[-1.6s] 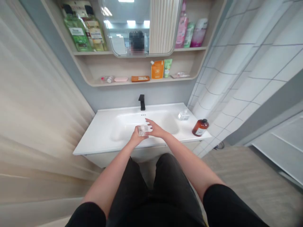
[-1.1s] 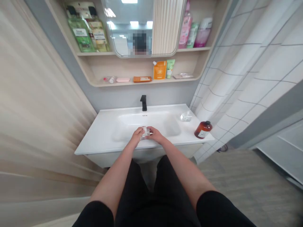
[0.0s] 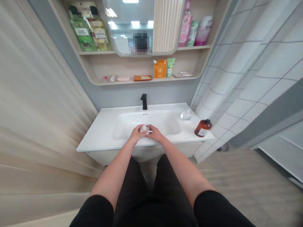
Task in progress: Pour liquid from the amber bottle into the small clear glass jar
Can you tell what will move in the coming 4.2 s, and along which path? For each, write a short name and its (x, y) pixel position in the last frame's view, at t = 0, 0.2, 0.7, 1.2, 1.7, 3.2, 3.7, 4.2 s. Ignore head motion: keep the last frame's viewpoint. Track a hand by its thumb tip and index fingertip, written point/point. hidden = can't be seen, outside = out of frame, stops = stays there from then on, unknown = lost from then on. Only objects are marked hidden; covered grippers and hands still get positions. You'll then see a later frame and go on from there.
white pump top with tube: (143, 127) (143, 128) (144, 127) (142, 127) (140, 122) (100, 127) stops
left hand: (147, 132)/(144, 127) (147, 132)/(144, 127) (147, 132)/(144, 127) (147, 128)/(144, 126) (142, 123)/(141, 123) (100, 126)/(98, 128) (99, 125)/(98, 128) (143, 138)/(140, 125)

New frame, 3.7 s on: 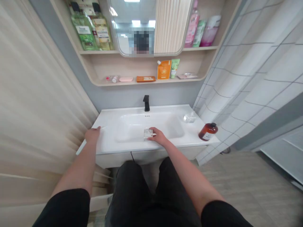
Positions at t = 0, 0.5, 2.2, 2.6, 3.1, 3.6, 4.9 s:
small clear glass jar: (148, 134) (145, 135) (100, 137) stops
amber bottle: (208, 132) (208, 132) (210, 130) (183, 125) (151, 131) stops
black bottle cap: (214, 125) (214, 125) (213, 125) (182, 119) (146, 131) stops
left hand: (100, 127)/(99, 130) (146, 141)/(143, 128) (112, 140)/(107, 136) (139, 133)/(139, 132) (147, 133)/(145, 130) (146, 133)/(146, 132) (145, 130)/(145, 131)
right hand: (148, 139)/(149, 130) (147, 141)/(147, 131) (200, 131)/(217, 129) (179, 129)/(186, 121) (154, 137)/(151, 128) stops

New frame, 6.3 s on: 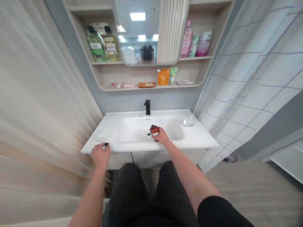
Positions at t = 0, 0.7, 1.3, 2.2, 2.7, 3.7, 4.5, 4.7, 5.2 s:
small clear glass jar: (103, 136) (109, 132) (114, 128) (139, 131) (140, 131) stops

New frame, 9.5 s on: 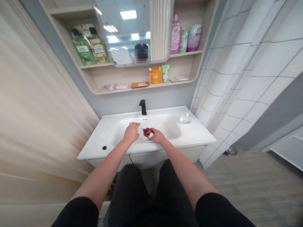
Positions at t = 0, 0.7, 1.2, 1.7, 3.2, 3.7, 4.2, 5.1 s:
small clear glass jar: (139, 129) (140, 129) (140, 127) (141, 127) (143, 123) (145, 122) hidden hidden
amber bottle: (148, 133) (149, 133) (148, 132) (149, 132) (149, 131) (150, 130) (151, 128) (153, 127)
left hand: (136, 133)/(141, 124) (136, 132)/(141, 123) (136, 131)/(142, 123) (136, 129)/(143, 122) (140, 125)/(147, 119) (142, 123)/(149, 118) (145, 121)/(153, 117) (155, 120)/(158, 120)
right hand: (149, 140)/(149, 131) (149, 139)/(149, 130) (149, 139)/(149, 130) (148, 139)/(149, 129) (148, 137)/(150, 128) (148, 135)/(151, 127) (149, 134)/(152, 125) (150, 132)/(153, 126)

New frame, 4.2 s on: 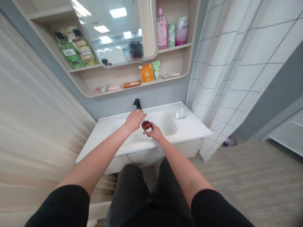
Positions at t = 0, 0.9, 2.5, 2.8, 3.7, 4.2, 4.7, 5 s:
small clear glass jar: hidden hidden hidden (129, 134) (133, 132) (144, 132) stops
white pump top with tube: (99, 136) (99, 136) (99, 136) (99, 136) (99, 136) (99, 136) (98, 136) (113, 129)
amber bottle: (147, 127) (148, 125) (151, 126) (177, 121) (188, 121) stops
left hand: (139, 120)/(146, 115) (148, 118)/(151, 118) unknown
right hand: (144, 132)/(147, 124) (145, 131)/(149, 124) (147, 130)/(152, 124) (171, 123)/(178, 118) (151, 136)/(150, 129) (141, 135)/(145, 131) (140, 136)/(145, 131) (140, 138)/(143, 131)

